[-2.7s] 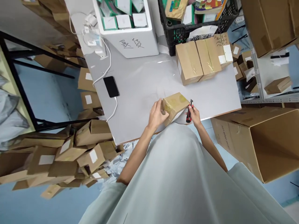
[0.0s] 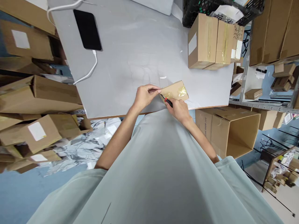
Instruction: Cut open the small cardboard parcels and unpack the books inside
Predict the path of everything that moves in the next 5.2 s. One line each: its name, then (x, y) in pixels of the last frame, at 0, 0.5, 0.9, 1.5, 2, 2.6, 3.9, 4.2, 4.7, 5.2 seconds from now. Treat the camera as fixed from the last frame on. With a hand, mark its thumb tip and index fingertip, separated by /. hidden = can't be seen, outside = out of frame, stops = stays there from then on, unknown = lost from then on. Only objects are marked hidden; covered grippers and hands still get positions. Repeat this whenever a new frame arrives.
red and black utility knife: (169, 102) (166, 104) (168, 106) (171, 109) (179, 115) (194, 100) (188, 91) (190, 94) (191, 100) (193, 106)
left hand: (161, 91)/(161, 91) (162, 94)/(162, 93) (161, 94)/(162, 93) (161, 94)/(163, 93) (160, 92)/(161, 91) (186, 100)/(186, 89) (185, 100)/(186, 90) (185, 101)/(186, 93) (185, 105)/(188, 96) (184, 105)/(186, 96)

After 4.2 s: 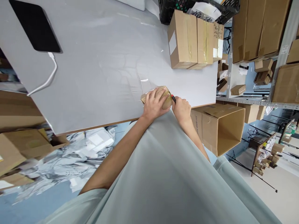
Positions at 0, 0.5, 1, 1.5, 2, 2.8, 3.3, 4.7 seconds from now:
small taped cardboard box: (157, 98) (159, 100) (160, 100) (168, 97) (149, 99) (149, 99) (150, 99) (164, 94)
red and black utility knife: (173, 98) (175, 104) (178, 110) (191, 105) (159, 103) (139, 104) (167, 96) (182, 106)
left hand: (169, 106)/(170, 97) (169, 109)/(172, 100) (169, 109)/(170, 100) (162, 110)/(157, 83) (141, 115)/(127, 90) (144, 113)/(131, 90) (143, 114)/(130, 90) (162, 110)/(149, 85)
right hand: (174, 101)/(175, 102) (176, 105)/(176, 105) (179, 112)/(178, 112) (189, 104)/(185, 106) (157, 104)/(157, 103) (143, 104)/(145, 104) (153, 100)/(155, 100) (179, 105)/(177, 104)

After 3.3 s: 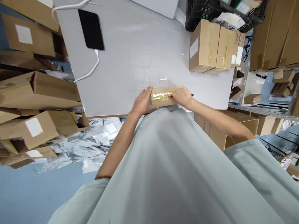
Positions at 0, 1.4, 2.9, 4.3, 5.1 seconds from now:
small taped cardboard box: (167, 96) (182, 93) (179, 92) (181, 89) (185, 93)
red and black utility knife: (183, 95) (199, 105) (174, 107) (196, 93) (200, 106)
left hand: (159, 109)/(152, 86) (177, 108)/(170, 83) (167, 88)/(169, 87) (189, 98)/(190, 90) (190, 102)/(190, 93)
right hand: (171, 97)/(172, 98) (195, 104)/(191, 104) (175, 111)/(176, 111) (194, 97)/(192, 91) (199, 111)/(198, 107)

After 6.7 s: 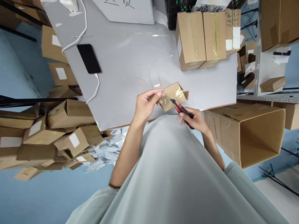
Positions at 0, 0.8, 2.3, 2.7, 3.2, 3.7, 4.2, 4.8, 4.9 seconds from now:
small taped cardboard box: (173, 96) (172, 94) (142, 100) (141, 97) (139, 94) (138, 97) stops
red and black utility knife: (184, 112) (203, 96) (198, 99) stops
left hand: (164, 91)/(163, 92) (184, 101)/(176, 82) (134, 107)/(134, 103) (137, 111)/(135, 100) (144, 114)/(138, 96) (140, 108)/(124, 90) (147, 108)/(138, 91) (151, 107)/(141, 92) (148, 101)/(145, 90)
right hand: (180, 113)/(177, 113) (201, 96)/(201, 94) (162, 100)/(163, 87) (163, 83)/(164, 82) (160, 92)/(162, 82) (167, 97)/(165, 93) (158, 95)/(157, 91) stops

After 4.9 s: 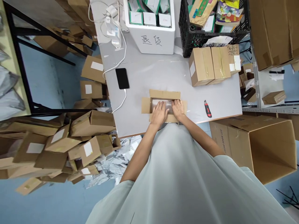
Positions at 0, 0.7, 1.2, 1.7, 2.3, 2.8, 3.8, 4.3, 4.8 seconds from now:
small taped cardboard box: (164, 106) (164, 103) (164, 103) (164, 103) (164, 103) (165, 106) (132, 115) stops
small colorful book: (167, 106) (169, 106) (168, 106) (182, 97) (203, 106) (192, 109) (190, 109) (192, 107) (195, 105)
white foam wrapping sheet: (167, 106) (169, 106) (168, 106) (183, 96) (203, 105) (192, 109) (190, 109) (192, 107) (195, 105)
left hand: (167, 110)/(164, 102) (164, 103)/(166, 102) (162, 110)/(167, 106) (168, 107)/(161, 97) (169, 110)/(167, 106) (146, 109)/(138, 103) (117, 121)/(111, 118) (182, 117)/(182, 114) (191, 112)/(189, 109)
right hand: (174, 105)/(172, 102) (173, 105)/(172, 104) (173, 109)/(170, 105) (183, 104)/(183, 103) (202, 109)/(201, 109) (192, 107)/(192, 106) (161, 109)/(160, 108) unknown

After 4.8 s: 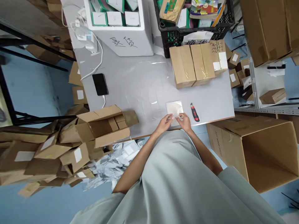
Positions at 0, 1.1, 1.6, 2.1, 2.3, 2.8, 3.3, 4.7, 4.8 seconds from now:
small colorful book: (175, 112) (176, 114) (185, 113) (174, 118) (171, 118) (166, 118) (161, 118) hidden hidden
white foam wrapping sheet: (175, 112) (161, 116) (165, 114) (175, 118) (173, 117) (164, 117) (171, 114) (154, 119) (153, 120)
left hand: (173, 118)/(173, 115) (172, 112)/(171, 114) (174, 114)/(173, 113) (162, 113)/(172, 114) (166, 116)/(169, 116) (168, 118)/(168, 116) (160, 116)/(160, 117) (154, 123)/(153, 123) (154, 124)/(153, 124)
right hand: (177, 117)/(177, 117) (176, 117)/(179, 113) (183, 115)/(182, 114) (179, 118)/(179, 117) (175, 119)/(176, 114) (169, 120)/(171, 113) (186, 111)/(187, 108) unknown

